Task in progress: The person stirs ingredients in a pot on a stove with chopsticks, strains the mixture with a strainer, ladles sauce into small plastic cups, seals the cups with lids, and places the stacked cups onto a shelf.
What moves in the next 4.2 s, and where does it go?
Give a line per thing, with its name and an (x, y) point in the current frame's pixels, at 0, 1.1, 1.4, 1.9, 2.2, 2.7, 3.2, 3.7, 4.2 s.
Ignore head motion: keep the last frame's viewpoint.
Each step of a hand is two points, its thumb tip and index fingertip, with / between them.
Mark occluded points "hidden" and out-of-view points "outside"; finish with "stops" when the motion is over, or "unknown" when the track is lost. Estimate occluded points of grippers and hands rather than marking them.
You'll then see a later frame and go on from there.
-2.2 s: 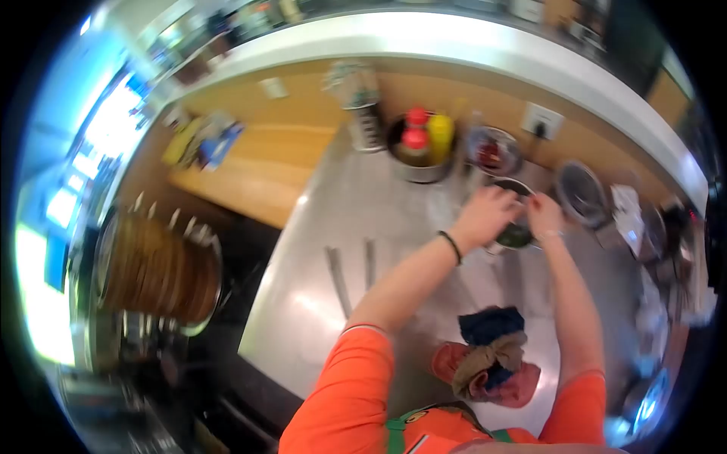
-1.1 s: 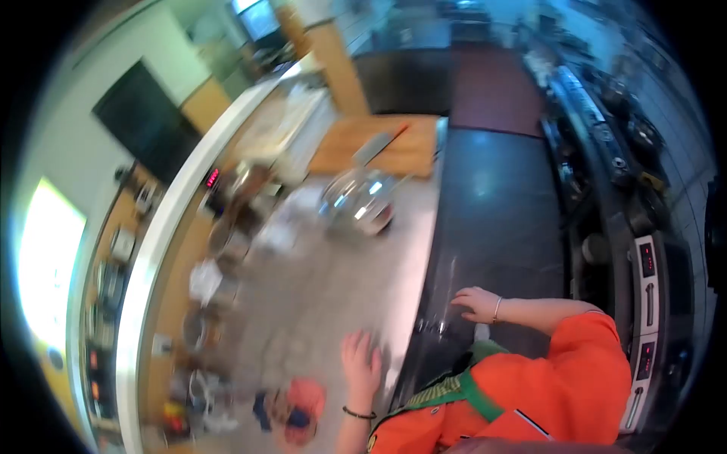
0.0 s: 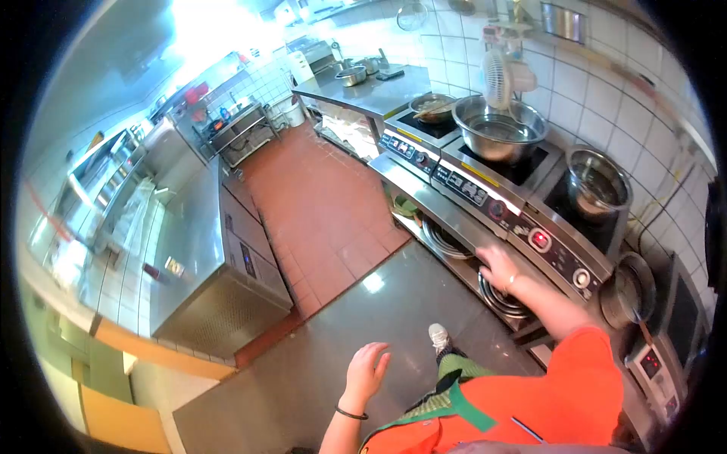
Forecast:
pair of long wooden chopsticks: (444, 106) (423, 83) (422, 81) (393, 65) (408, 69) (420, 90) (420, 92) (424, 90) (425, 89)
left hand: (389, 355)/(386, 347) (346, 136)/(348, 135) unknown
right hand: (483, 270)/(479, 250) (443, 92)/(444, 96) (445, 94)/(444, 97) (411, 91)/(413, 91) (425, 90)/(428, 90) (445, 106)/(443, 109) (448, 109)/(445, 113) stops

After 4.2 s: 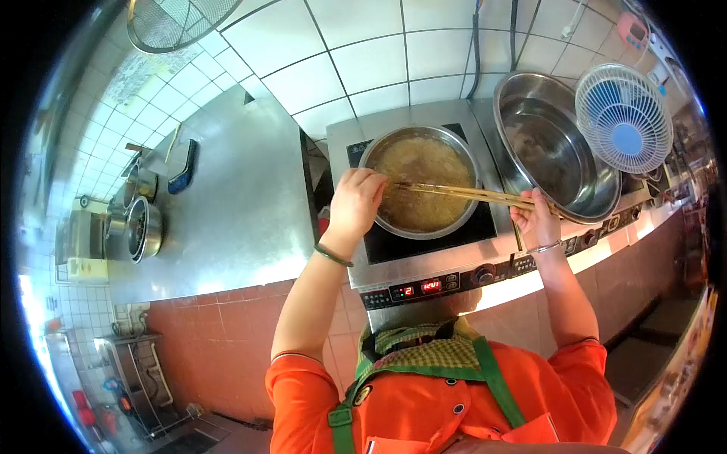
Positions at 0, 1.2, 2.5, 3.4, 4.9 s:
pair of long wooden chopsticks: (465, 194) (507, 213) (502, 211) (453, 192) (470, 195)
left hand: (382, 189)/(384, 182) (487, 283)/(490, 275) (491, 282)/(492, 274) (369, 290)/(367, 285) (380, 161)/(390, 162)
right hand: (536, 191)/(525, 197) (544, 201)/(530, 202) (546, 199)/(533, 199) (499, 182)/(487, 187) (534, 194)/(520, 198)

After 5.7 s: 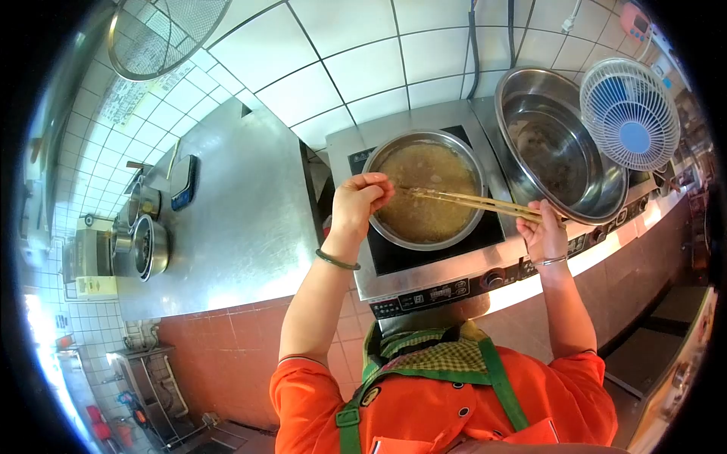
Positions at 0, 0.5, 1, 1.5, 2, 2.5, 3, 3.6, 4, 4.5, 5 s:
steel pot of yellow broth: (424, 190) (424, 190) (424, 190) (384, 208) (252, 256) (206, 248) (201, 243) stops
pair of long wooden chopsticks: (477, 202) (484, 205) (475, 197) (437, 210) (283, 237) (222, 233) (207, 230) stops
wire mesh strainer with wooden handle: (166, 31) (166, 31) (166, 31) (166, 31) (166, 31) (166, 31) (166, 31) (166, 31) hidden hidden (92, 154)
left hand: (380, 187)/(384, 179) (392, 193)/(404, 181) (368, 173)/(376, 173) (313, 196)/(322, 193) (202, 266)/(210, 266) (174, 257)/(177, 262) (173, 254)/(176, 255) (151, 253)/(140, 239) (149, 254)/(140, 243) (129, 258)/(119, 251) (114, 277)/(105, 272)
right hand: (546, 201)/(534, 205) (508, 203)/(504, 193) (494, 190)/(491, 183) (460, 197)/(458, 193) (291, 220)/(292, 220) (225, 219)/(228, 216) (221, 238)/(228, 236) (205, 49)/(178, 38) unknown

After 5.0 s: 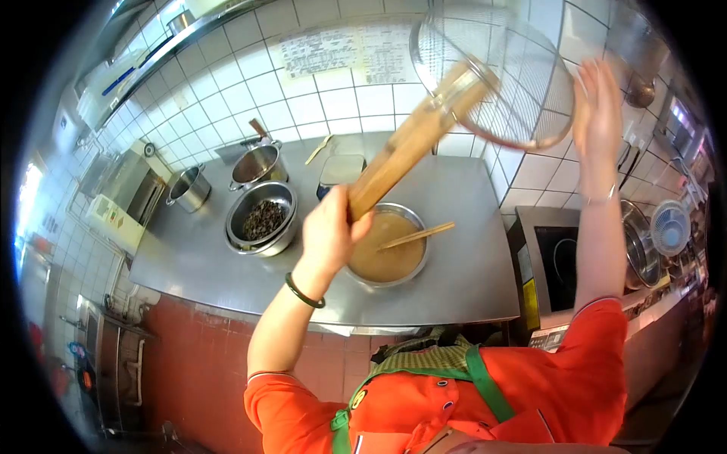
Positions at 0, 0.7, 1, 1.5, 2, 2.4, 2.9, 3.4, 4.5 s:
pair of long wooden chopsticks: (417, 236) (414, 236) (406, 210) (325, 240) (298, 278) (312, 262) (309, 268) stops
wire mesh strainer with wooden handle: (491, 82) (452, 153) (461, 168) (435, 179) (420, 177) (395, 175) (384, 212) (383, 227) (387, 228)
left hand: (370, 212)/(352, 193) (441, 239)/(439, 226) (415, 211)/(415, 204) (286, 236)/(287, 233) (272, 303)/(277, 300) (291, 296)/(298, 294) (417, 294)/(426, 292) (454, 293)/(454, 290) (460, 305)/(454, 299)
right hand: (598, 75)/(591, 60) (496, 269)/(495, 264) (498, 271)/(498, 269) (486, 269)/(485, 269) (468, 260)/(467, 258) (497, 254)/(494, 235) (483, 291)/(477, 284) (452, 266)/(452, 262) (385, 225)/(379, 227)

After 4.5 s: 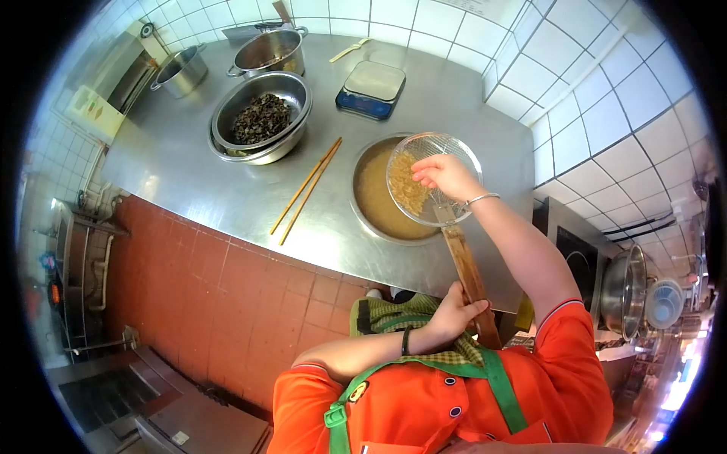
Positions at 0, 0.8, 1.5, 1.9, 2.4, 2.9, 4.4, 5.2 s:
wire mesh strainer with wooden handle: (434, 180) (431, 180) (441, 180) (443, 181) (437, 180) (437, 175) (414, 176) (413, 156)
left hand: (484, 302)/(476, 290) (485, 300)/(477, 289) (488, 304)/(479, 292) (488, 304)/(479, 291) (486, 303)/(479, 290) (485, 292)/(481, 281) (381, 277)/(387, 269) (365, 210)/(363, 208)
right hand: (424, 171)/(415, 169) (439, 173)/(440, 172) (409, 174)/(408, 167) (416, 171)/(413, 164) (536, 407)/(473, 405) (501, 286)/(503, 267) (510, 291)/(513, 258) (500, 260)/(505, 230)

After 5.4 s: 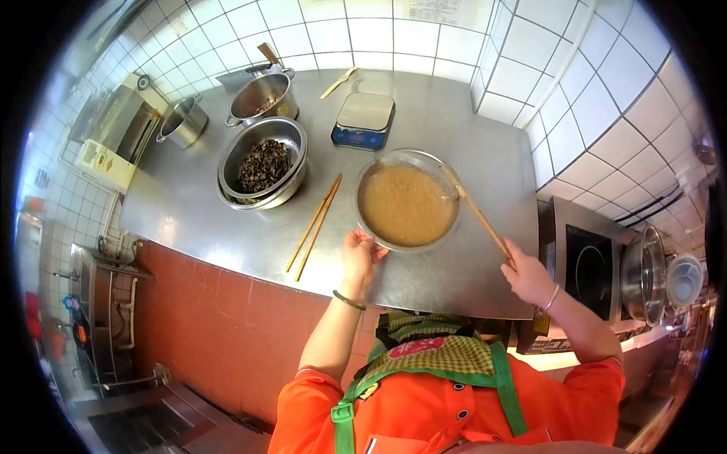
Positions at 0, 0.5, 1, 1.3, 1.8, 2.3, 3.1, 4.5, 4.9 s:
pair of long wooden chopsticks: (315, 227) (315, 227) (322, 215) (327, 205) (322, 216) (322, 216) (326, 209) hidden hidden
wire mesh strainer with wooden handle: (411, 193) (407, 194) (407, 195) (407, 195) (400, 195) (415, 208) (410, 211) hidden hidden
left hand: (370, 235)/(369, 233) (372, 230)/(370, 227) (307, 252)/(305, 236) (305, 242)/(309, 228) (302, 266)/(300, 246) (308, 272)/(305, 252) (305, 252)/(305, 239) (566, 405)/(569, 396) (611, 447)/(612, 448)
right hand: (508, 265)/(506, 233) (495, 262)/(482, 263) (516, 274)/(499, 278) (496, 275)/(506, 252) (470, 271)/(470, 256) (492, 299)/(479, 298) (458, 339)/(455, 322) outside outside

